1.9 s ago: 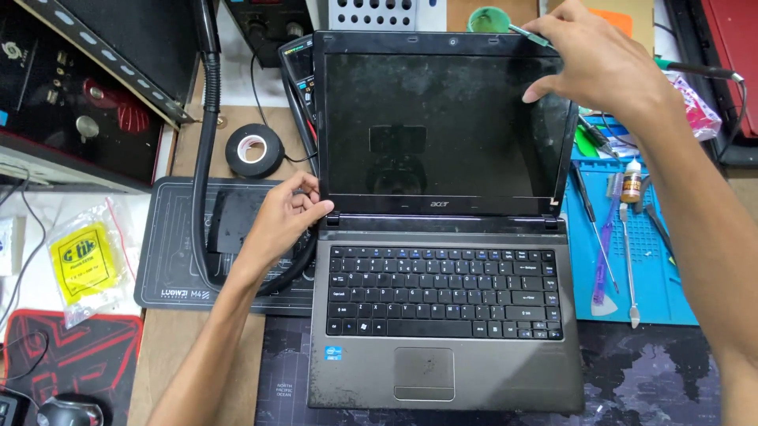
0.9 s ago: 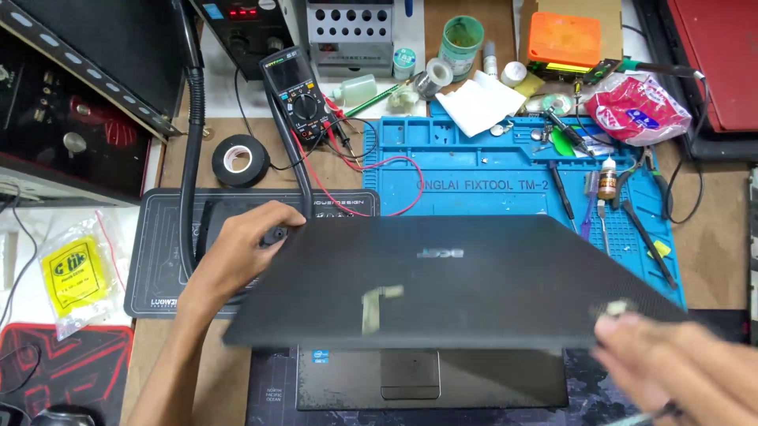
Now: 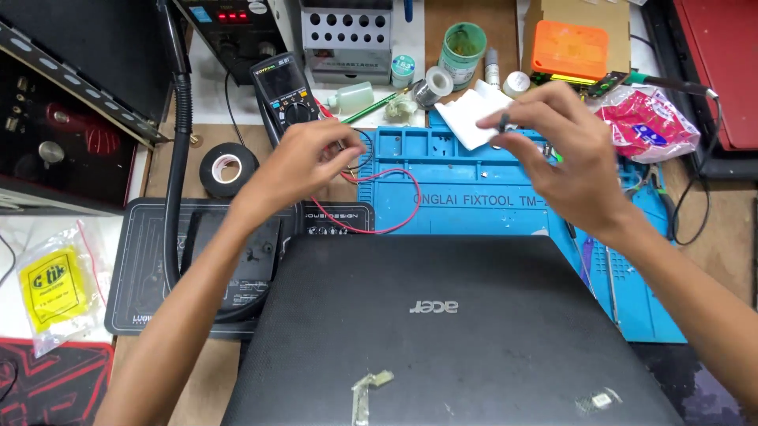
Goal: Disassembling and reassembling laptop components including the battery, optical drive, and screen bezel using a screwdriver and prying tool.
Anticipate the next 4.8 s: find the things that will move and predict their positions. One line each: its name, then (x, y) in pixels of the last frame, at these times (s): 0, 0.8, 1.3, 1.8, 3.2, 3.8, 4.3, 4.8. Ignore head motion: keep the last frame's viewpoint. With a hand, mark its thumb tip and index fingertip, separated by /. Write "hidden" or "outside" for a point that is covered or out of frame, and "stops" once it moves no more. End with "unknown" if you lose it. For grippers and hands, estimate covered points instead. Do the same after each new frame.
metal tweezers: (502, 125) (416, 156) (410, 154) (411, 152) (515, 184) (506, 194) (517, 198) (525, 207)
left hand: (358, 152)/(360, 159) (380, 141)/(388, 138) (381, 137)/(388, 137) (383, 138)/(391, 132) (399, 230)/(408, 241) (407, 235)/(413, 245) (407, 230)/(416, 246) (412, 236)/(416, 253)
right hand: (492, 140)/(490, 124) (431, 173)/(427, 174) (429, 163)/(420, 169) (429, 171)/(424, 173) (516, 193)/(525, 176) (509, 202)/(522, 187) (514, 206)/(528, 190) (516, 218)/(537, 206)

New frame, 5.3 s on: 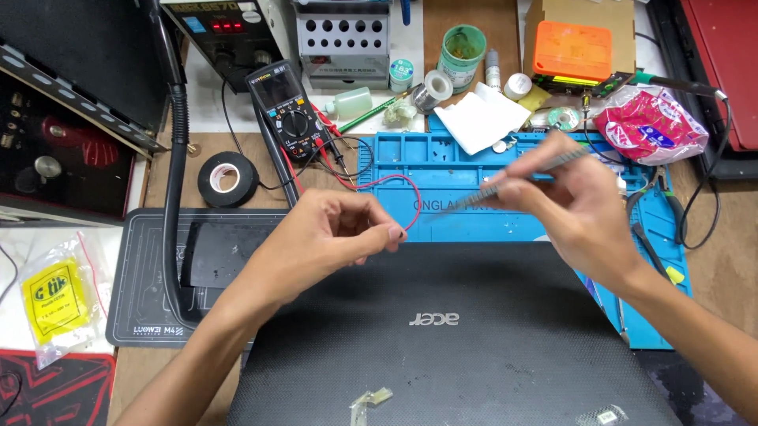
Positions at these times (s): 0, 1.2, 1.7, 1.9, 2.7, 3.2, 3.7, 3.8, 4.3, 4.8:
black Acer laptop: (436, 334) (436, 334) (429, 341) (431, 342) (420, 278) (415, 256) (417, 254) (417, 255) (422, 249) (422, 249)
metal tweezers: (503, 186) (594, 301) (561, 424) outside (547, 129) (478, 47) (476, 53) (481, 45) (568, 219) (627, 255)
tiny black screw cover: (403, 235) hidden hidden hidden hidden hidden hidden hidden hidden (519, 282)
left hand: (403, 232)/(396, 250) (282, 256)/(283, 256) unknown
right hand: (503, 183)/(513, 178) (593, 313)/(556, 315) outside/(506, 414) outside/(512, 414) (513, 162)/(559, 131) (468, 60)/(484, 43) (461, 69)/(474, 49) (474, 68)/(481, 44) (563, 231)/(552, 223) (633, 262)/(639, 247)

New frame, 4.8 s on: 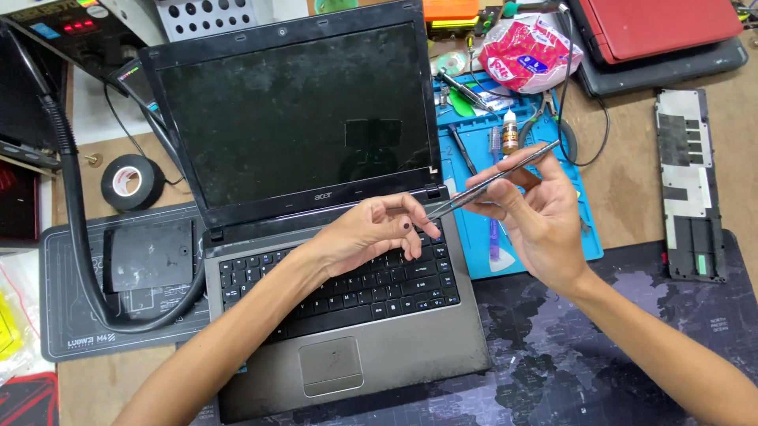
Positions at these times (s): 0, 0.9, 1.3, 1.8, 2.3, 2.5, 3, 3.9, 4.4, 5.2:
metal tweezers: (493, 179) (484, 179) (483, 180) (482, 190) (499, 155) (494, 156) (493, 158) (527, 166) (463, 154) (465, 151)
tiny black screw cover: (406, 225) (416, 220) (418, 221) (427, 237) hidden hidden hidden hidden hidden hidden
left hand: (410, 224)/(422, 221) (419, 220)/(428, 217) (423, 220)/(428, 218) (429, 218)/(431, 222) (401, 182)/(406, 182) (402, 188)/(416, 185) (406, 188)/(423, 184) (414, 192)/(427, 182) (403, 190)/(421, 185) (402, 190)/(423, 185)
right hand: (495, 185)/(503, 170) (485, 183)/(492, 170) (484, 183)/(492, 170) (485, 189)/(488, 179) (495, 153)/(505, 147) (488, 153)/(499, 148) (488, 155)/(498, 149) (535, 132)/(518, 131) (442, 175)/(440, 161) (444, 176)/(439, 171)

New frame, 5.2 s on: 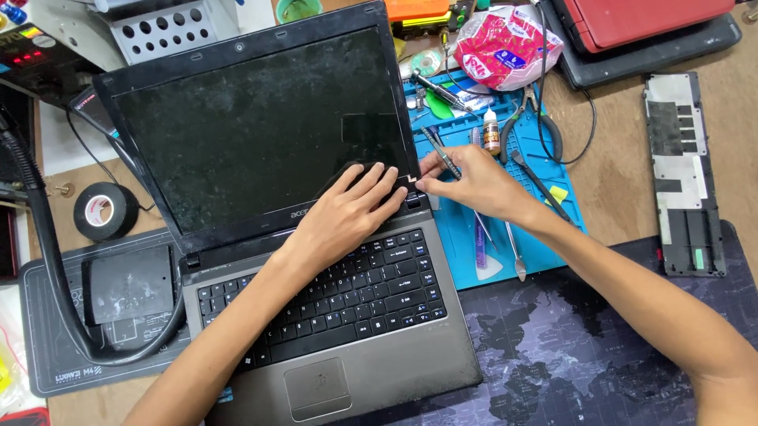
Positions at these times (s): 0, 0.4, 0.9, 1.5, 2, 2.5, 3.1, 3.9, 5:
black Acer laptop: (304, 231) (305, 231) (305, 231) (302, 234) (297, 234) (286, 234) (298, 302) (327, 326) (309, 335)
metal tweezers: (443, 155) (442, 155) (440, 154) (397, 35) (391, 18) (432, 21) (516, 267) (485, 403) outside
left hand: (379, 201)/(401, 194) (385, 201)/(407, 190) (385, 205)/(400, 195) (353, 150)/(335, 92) (395, 169)/(410, 111) (390, 178)/(416, 129) (419, 329)/(435, 310) outside/(405, 360) (259, 319)/(276, 294)
right hand: (423, 182)/(418, 177) (424, 184)/(417, 178) (420, 183)/(417, 177) (367, 71)/(386, 29) (365, 68)/(363, 11) (384, 79)/outside (494, 244)/(491, 231) (475, 403)/(465, 373) (388, 404)/(359, 385)

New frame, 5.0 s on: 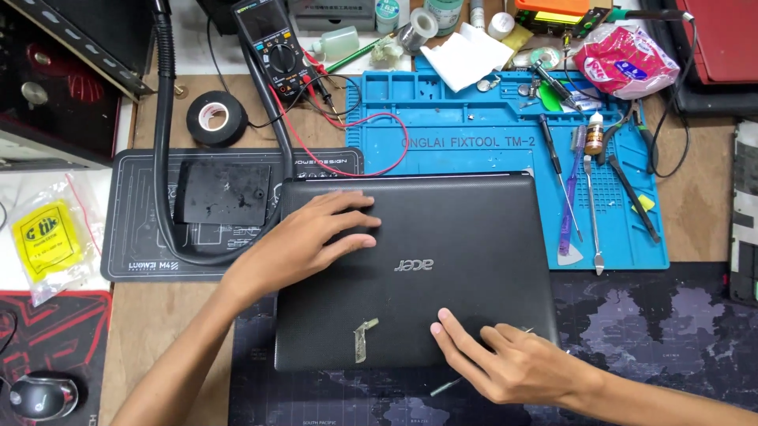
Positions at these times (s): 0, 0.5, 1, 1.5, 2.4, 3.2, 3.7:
black Acer laptop: (413, 270) (427, 251) (428, 252) (428, 247) (404, 96) (419, 100) (421, 208)
metal tweezers: (456, 382) (516, 374) (516, 377) (521, 373) (567, 54) (622, 19) (551, 126)
strip of yellowish tape: (361, 337) (368, 299) hidden hidden hidden hidden hidden
left hand: (369, 245)/(379, 229) (366, 299)/(372, 295) (333, 118)/(339, 107) (314, 99)/(332, 99) (283, 130)/(280, 94) (288, 70)/(283, 66) (318, 160)/(304, 156)
right hand: (469, 352)/(440, 331) (500, 333)/(498, 302) (502, 331)/(501, 300) (505, 331)/(498, 296) (510, 45)/outside (597, 24)/(594, 61) (538, 124)/(543, 128)

